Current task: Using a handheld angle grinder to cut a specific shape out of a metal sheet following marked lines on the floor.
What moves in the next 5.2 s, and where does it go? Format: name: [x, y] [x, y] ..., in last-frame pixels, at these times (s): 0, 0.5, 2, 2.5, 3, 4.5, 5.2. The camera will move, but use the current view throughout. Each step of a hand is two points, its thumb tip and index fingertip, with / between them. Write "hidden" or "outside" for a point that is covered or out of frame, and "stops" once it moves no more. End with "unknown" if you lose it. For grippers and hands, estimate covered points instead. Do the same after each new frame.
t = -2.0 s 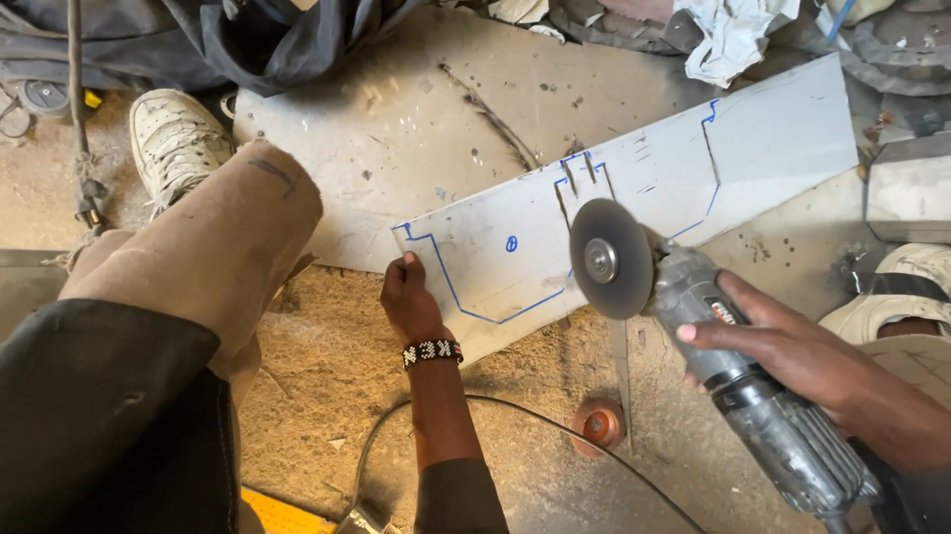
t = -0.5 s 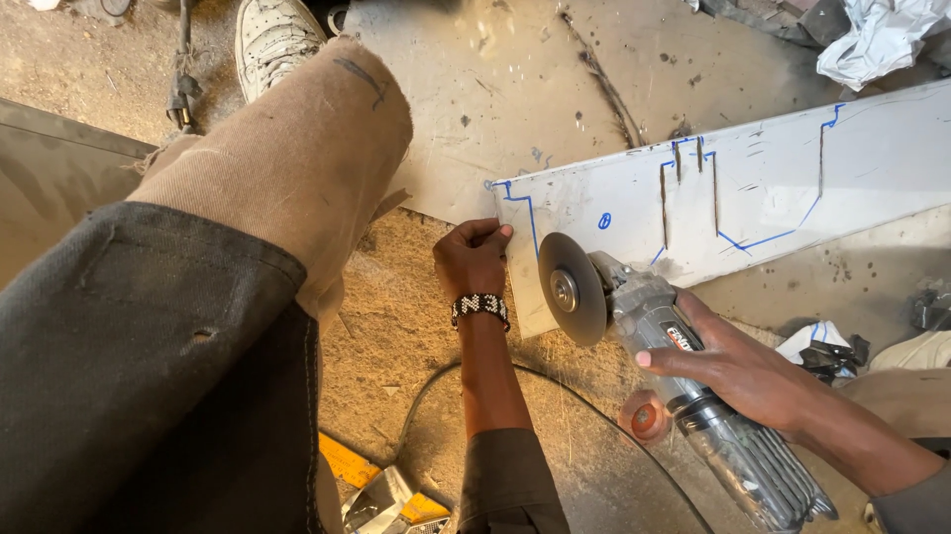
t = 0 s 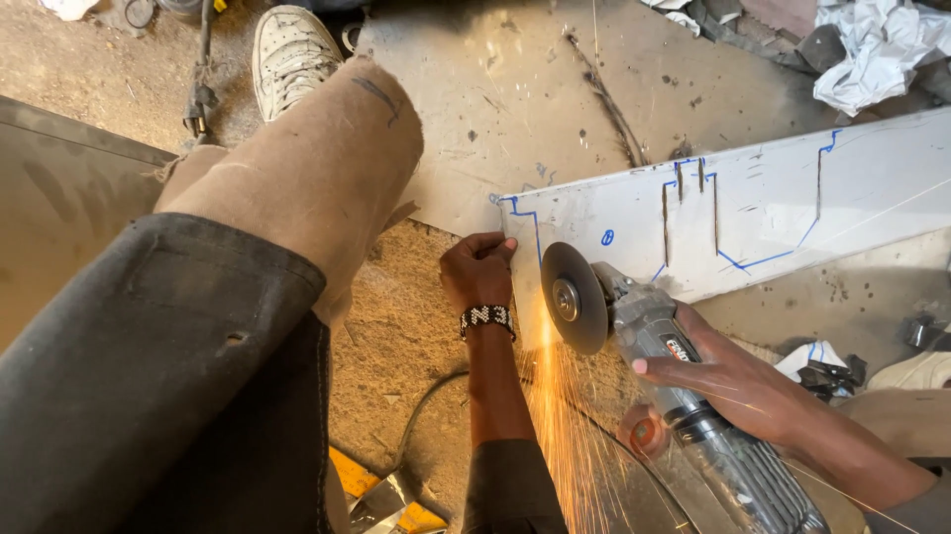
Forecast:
gray angle grinder: [673, 375] [668, 366] [662, 335] [657, 323] [668, 321] [664, 368] [660, 375]
right hand: [639, 368]/[689, 305] [632, 352]/[682, 293] [623, 314]/[680, 263] [619, 304]/[678, 251] [631, 300]/[692, 243] [626, 347]/[681, 295] [619, 353]/[672, 296]

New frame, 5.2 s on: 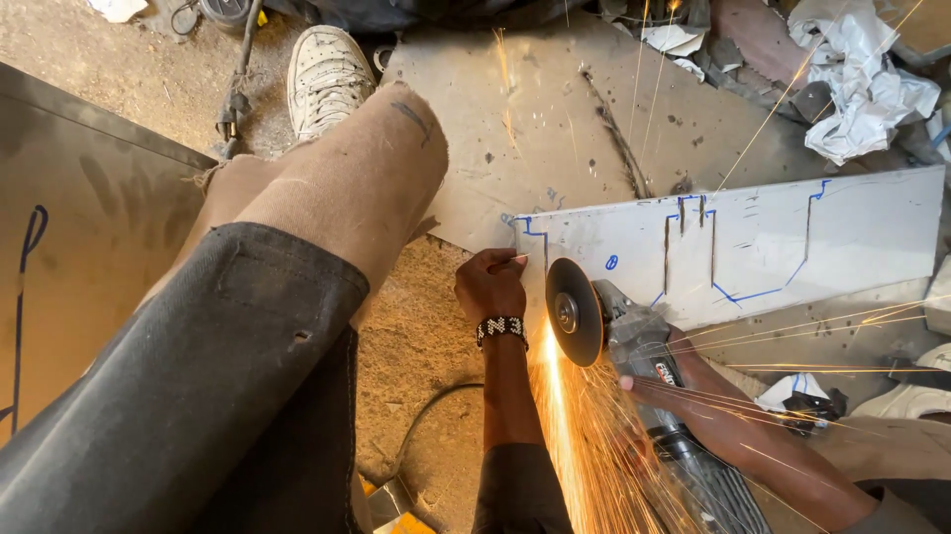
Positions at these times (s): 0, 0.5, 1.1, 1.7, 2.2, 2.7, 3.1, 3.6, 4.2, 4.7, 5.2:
gray angle grinder: [658, 396] [658, 389] [657, 386] [655, 377] [651, 373] [670, 360] [663, 368] [658, 367] [651, 371] [650, 362] [645, 371]
right hand: [622, 373]/[671, 322] [626, 377]/[678, 323] [630, 371]/[681, 325] [625, 359]/[675, 307] [621, 353]/[673, 309] [639, 342]/[695, 289] [633, 352]/[686, 301] [631, 351]/[682, 302] [619, 353]/[670, 304] [617, 341]/[672, 300] [615, 347]/[665, 305]

